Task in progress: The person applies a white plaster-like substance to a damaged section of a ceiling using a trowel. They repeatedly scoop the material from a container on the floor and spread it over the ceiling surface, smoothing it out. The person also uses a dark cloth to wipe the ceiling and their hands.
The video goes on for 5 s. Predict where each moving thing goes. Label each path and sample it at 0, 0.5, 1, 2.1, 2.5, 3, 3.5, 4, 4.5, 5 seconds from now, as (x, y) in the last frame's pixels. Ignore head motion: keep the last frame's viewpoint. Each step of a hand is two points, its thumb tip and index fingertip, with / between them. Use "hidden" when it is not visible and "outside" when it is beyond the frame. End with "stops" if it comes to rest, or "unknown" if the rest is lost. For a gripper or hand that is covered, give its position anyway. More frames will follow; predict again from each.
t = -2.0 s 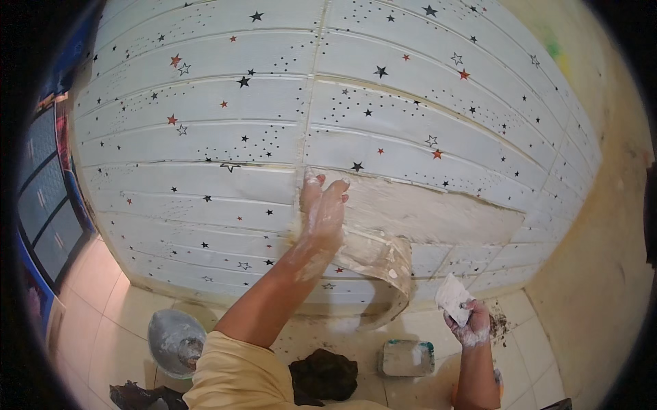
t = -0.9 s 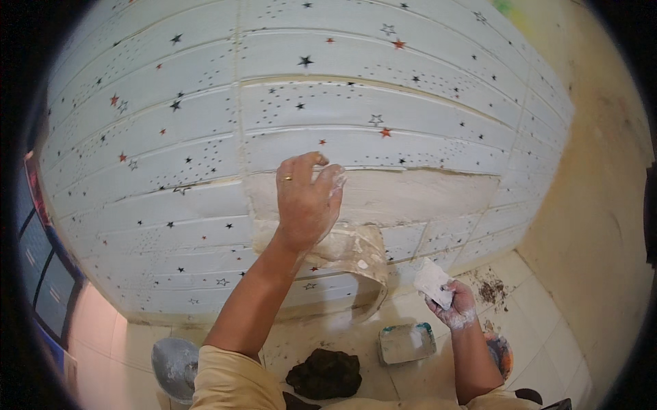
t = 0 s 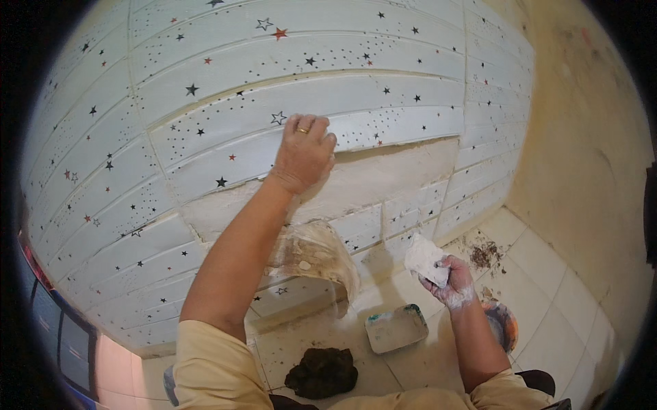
plaster-covered flat scraper: (427, 259) (397, 220) (372, 146) (328, 160) (390, 140) (387, 202) (362, 163) (443, 126) (398, 122) (354, 155)
star-patterned foam wall panel: (293, 115) (291, 89) (279, 91) (281, 89) (286, 91) (283, 93) (283, 91) (290, 87) (278, 92) (276, 94)
left hand: (331, 155)/(330, 142) (322, 114)/(315, 112) (327, 110)/(316, 110) (325, 109)/(317, 107) (326, 109)/(319, 109) (327, 112)/(319, 112) (322, 112)/(312, 111) (330, 109)/(324, 109) (320, 113)/(311, 114) (317, 113)/(309, 115)
right hand: (443, 262)/(425, 249) (413, 228)/(398, 210) (366, 170)/(376, 146) (326, 189)/(326, 161) (384, 163)/(390, 138) (386, 219)/(388, 189) (352, 182)/(367, 158) (433, 133)/(440, 124) (393, 129)/(401, 117) (362, 169)/(361, 151)

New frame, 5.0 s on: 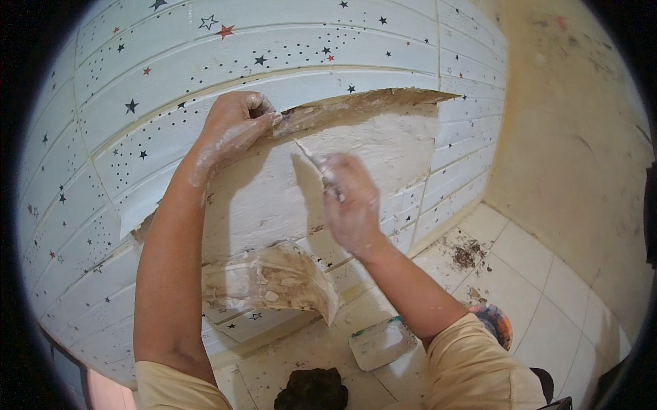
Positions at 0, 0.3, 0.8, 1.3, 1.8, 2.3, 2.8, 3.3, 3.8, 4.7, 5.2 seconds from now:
plaster-covered flat scraper: (316, 165) (334, 149) (416, 135) (371, 151) (309, 185) (404, 164) (247, 230) (319, 184) (271, 175) (275, 211) (182, 226)
star-patterned foam wall panel: (228, 100) (229, 98) (224, 97) (224, 98) (226, 99) (226, 96) (234, 98) (254, 104) (248, 101) (216, 129) (200, 135)
left hand: (272, 119)/(263, 121) (274, 120)/(266, 121) (271, 118)/(265, 120) (268, 120)/(262, 123) (273, 119)/(265, 121) (273, 117)/(263, 120) (274, 119)/(268, 116) (252, 138)/(252, 126) (230, 136)/(222, 127) (166, 187)/(153, 181) (135, 199)/(122, 188)
right hand: (327, 181)/(324, 159) (345, 145)/(351, 137) (429, 131)/(426, 133) (365, 155)/(377, 146) (323, 185)/(327, 171) (398, 167)/(407, 172) (258, 233)/(258, 218) (330, 187)/(337, 177) (278, 175)/(290, 174) (289, 212)/(293, 200) (190, 231)/(191, 220)

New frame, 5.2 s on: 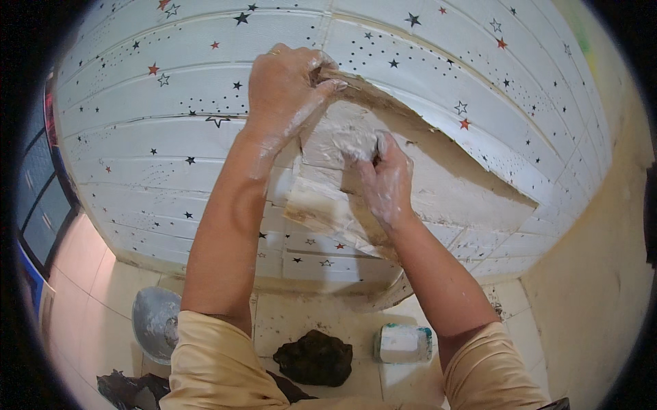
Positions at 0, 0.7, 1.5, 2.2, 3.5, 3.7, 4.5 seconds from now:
plaster-covered flat scraper: (351, 145) (350, 135) (331, 146) (355, 175) (386, 180) (398, 178) (320, 176)
star-patterned foam wall panel: (436, 90) (442, 91) (442, 90) (443, 103) stops
left hand: (342, 88)/(331, 67) (340, 74)/(337, 64) (321, 84)/(320, 76) (289, 126)/(293, 98) (311, 227)/(308, 213) (302, 212)/(289, 200) (307, 219)/(307, 218)
right hand: (358, 155)/(365, 146) (365, 150)/(379, 139) (352, 156)/(362, 142) (382, 184)/(386, 171) (408, 195)/(419, 191) (414, 198)/(421, 185) (349, 185)/(353, 164)

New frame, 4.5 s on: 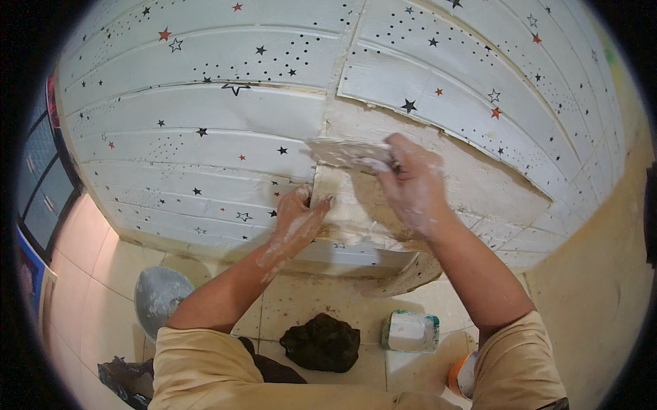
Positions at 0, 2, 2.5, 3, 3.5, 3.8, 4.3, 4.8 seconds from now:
plaster-covered flat scraper: (349, 154) (431, 158) (436, 175) (539, 230) (514, 237) (531, 288) (539, 326) (534, 333)
left hand: (330, 198)/(329, 198) (372, 210)/(349, 141) (401, 208)/(396, 149) (420, 218)/(436, 169) (437, 225)/(443, 192) (472, 248)/(486, 209) (484, 217)/(496, 177) (495, 219)/(506, 184)
right hand: (380, 166)/(385, 144) (442, 178)/(454, 174) (454, 189)/(463, 175) (538, 237)/(541, 235) (517, 246)/(520, 244) (537, 296)/(540, 293) (542, 338)/(546, 335) (535, 342)/(537, 339)

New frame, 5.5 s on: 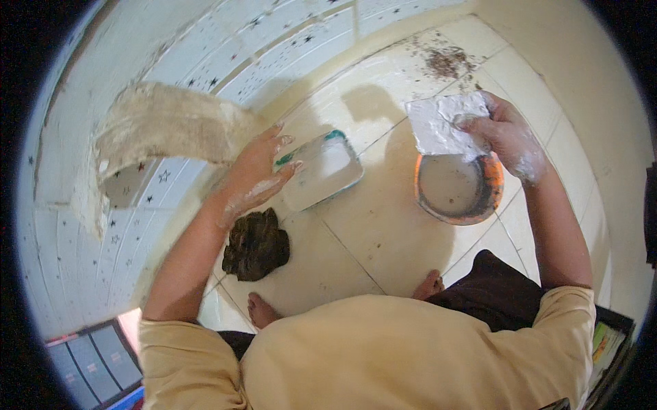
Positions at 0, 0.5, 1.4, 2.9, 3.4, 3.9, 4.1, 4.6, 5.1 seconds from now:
plaster-covered flat scraper: (447, 125) (374, 144) hidden hidden hidden hidden hidden hidden hidden
left hand: (293, 168)/(288, 140) (199, 269)/(194, 247) (406, 180)/(405, 153) (441, 184)/(439, 185) (442, 182)/(439, 184) (448, 174)/(443, 171) (449, 175)/(444, 175) (434, 184)/(430, 184) (441, 178)/(438, 178)
right hand: (462, 124)/(459, 113) (356, 146)/(354, 135) (461, 198)/(462, 179) (447, 191)/(448, 191) (450, 189)/(449, 189) (454, 176)/(453, 175) (447, 176)/(446, 184) (447, 191)/(445, 188) (447, 189)/(447, 189)

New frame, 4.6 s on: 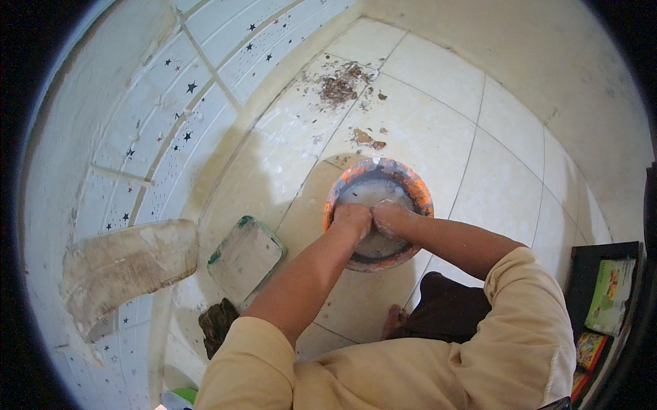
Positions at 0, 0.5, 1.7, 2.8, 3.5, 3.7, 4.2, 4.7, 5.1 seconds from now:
dark cloth: (217, 326) (217, 326) (217, 326) (252, 325) (346, 264) (292, 321) (234, 319) (241, 319) (212, 303)
left hand: (363, 222)/(361, 221) (367, 213)/(366, 212) (384, 207)/(377, 195) (188, 372)/(183, 360) (196, 355)/(195, 345) (191, 352)/(192, 342) (186, 358)/(186, 349) (175, 358)/(174, 350) (178, 357)/(178, 347)
right hand: (378, 223)/(377, 220) (378, 221)/(380, 219) (391, 199)/(380, 190) (265, 355)/(245, 346) (335, 273)/(343, 249) (301, 342)/(283, 332) (234, 338)/(217, 326) (239, 334)/(226, 323) (203, 318)/(196, 306)

